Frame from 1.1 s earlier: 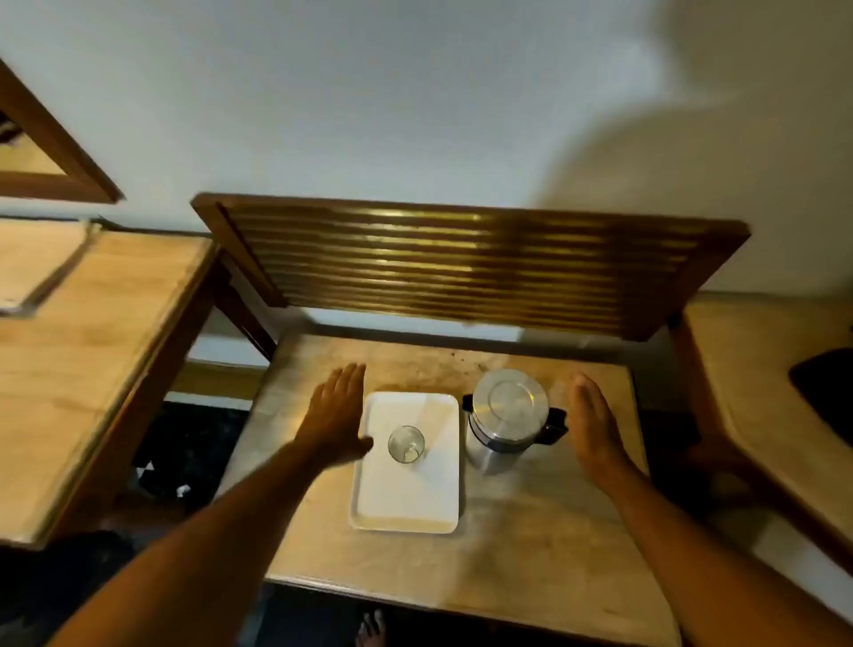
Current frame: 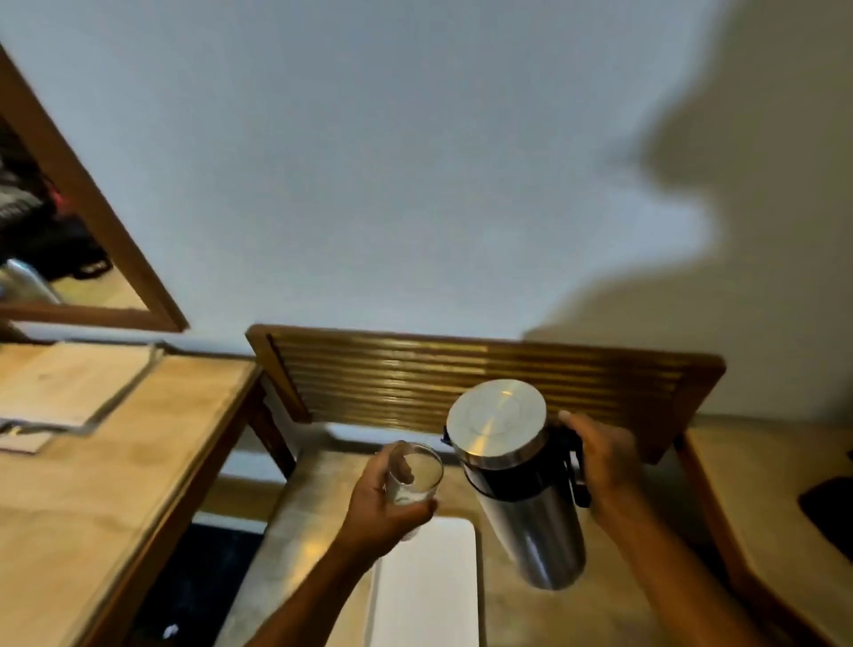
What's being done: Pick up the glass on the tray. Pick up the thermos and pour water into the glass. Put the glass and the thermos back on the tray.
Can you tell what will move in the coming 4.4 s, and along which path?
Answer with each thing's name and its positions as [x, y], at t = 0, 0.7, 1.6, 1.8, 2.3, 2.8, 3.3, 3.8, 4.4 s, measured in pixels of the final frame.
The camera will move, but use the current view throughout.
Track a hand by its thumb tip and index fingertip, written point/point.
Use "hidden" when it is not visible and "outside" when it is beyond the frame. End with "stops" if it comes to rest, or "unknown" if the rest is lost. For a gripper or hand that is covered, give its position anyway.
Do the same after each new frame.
clear drinking glass: [413, 486] [270, 304] [312, 268] [317, 265] [347, 266] [321, 243] [324, 216] [418, 355] [433, 530]
steel thermos with blue handle: [517, 483] [663, 46] hidden hidden hidden outside [618, 164] [556, 370] [525, 519]
left hand: [432, 507]/[417, 459] [357, 289]/[336, 208] [402, 259]/[379, 167] [400, 252]/[377, 173] [422, 256]/[399, 177] [402, 233]/[388, 148] [385, 235]/[369, 152] [439, 388]/[422, 320] [449, 555]/[430, 515]
right hand: [560, 415]/[551, 422] outside outside outside outside outside outside [648, 290]/[632, 320] [581, 507]/[580, 525]

